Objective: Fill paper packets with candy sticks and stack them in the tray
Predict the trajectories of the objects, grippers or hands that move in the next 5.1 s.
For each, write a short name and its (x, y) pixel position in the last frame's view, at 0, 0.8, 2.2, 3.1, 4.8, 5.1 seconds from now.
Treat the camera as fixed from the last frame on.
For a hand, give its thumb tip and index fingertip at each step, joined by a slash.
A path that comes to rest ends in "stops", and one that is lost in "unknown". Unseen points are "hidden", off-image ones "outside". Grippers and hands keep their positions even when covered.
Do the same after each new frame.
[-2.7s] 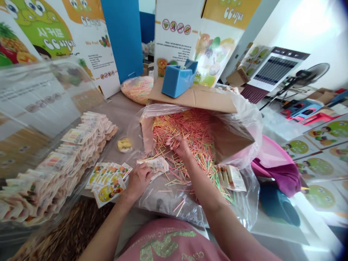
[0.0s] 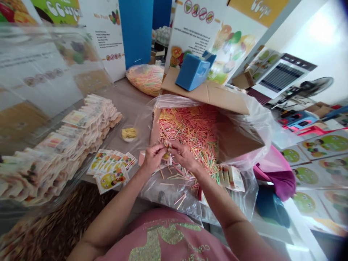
yellow-green printed paper packet: (110, 180) (134, 185) (125, 170) stops
left hand: (170, 149)/(168, 153) (118, 173)/(119, 174) (152, 168)/(152, 167) (158, 162)/(159, 161) (158, 164)/(159, 168) (162, 165)/(160, 165)
right hand: (169, 148)/(166, 148) (134, 182)/(137, 175) (183, 150)/(180, 151) (166, 176)/(161, 173) (170, 132)/(167, 129) (171, 138)/(168, 133)

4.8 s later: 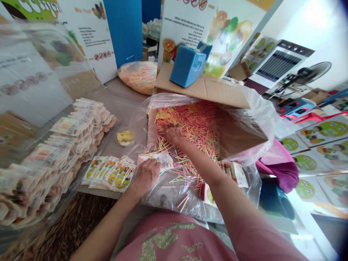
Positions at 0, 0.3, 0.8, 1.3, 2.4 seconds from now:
right hand: (167, 132)/(165, 129) (169, 139)/(165, 133) (234, 172)/(242, 165) (229, 174)/(241, 164) (234, 174)/(243, 163)

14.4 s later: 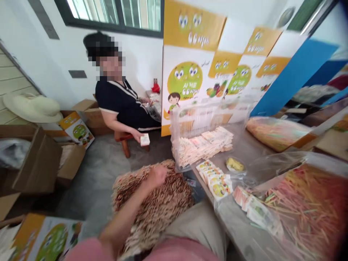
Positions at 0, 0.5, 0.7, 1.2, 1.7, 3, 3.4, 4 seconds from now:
small bunch of candy sticks: hidden hidden hidden hidden hidden hidden (313, 193) (294, 191)
left hand: (166, 159)/(170, 162) (209, 204)/(208, 207) unknown

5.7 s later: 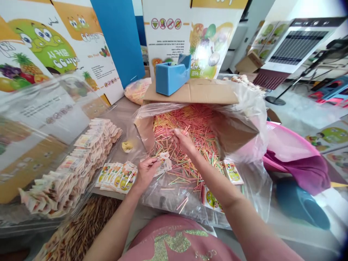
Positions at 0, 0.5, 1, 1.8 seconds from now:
small bunch of candy sticks: (174, 131) (170, 141) (165, 147) (152, 157)
left hand: (161, 162)/(162, 162) (171, 158)/(170, 159) (169, 158)/(168, 160) (158, 164)/(160, 165)
right hand: (173, 129)/(170, 135) (174, 135)/(164, 145) (166, 142)/(160, 152) (154, 140)/(149, 150)

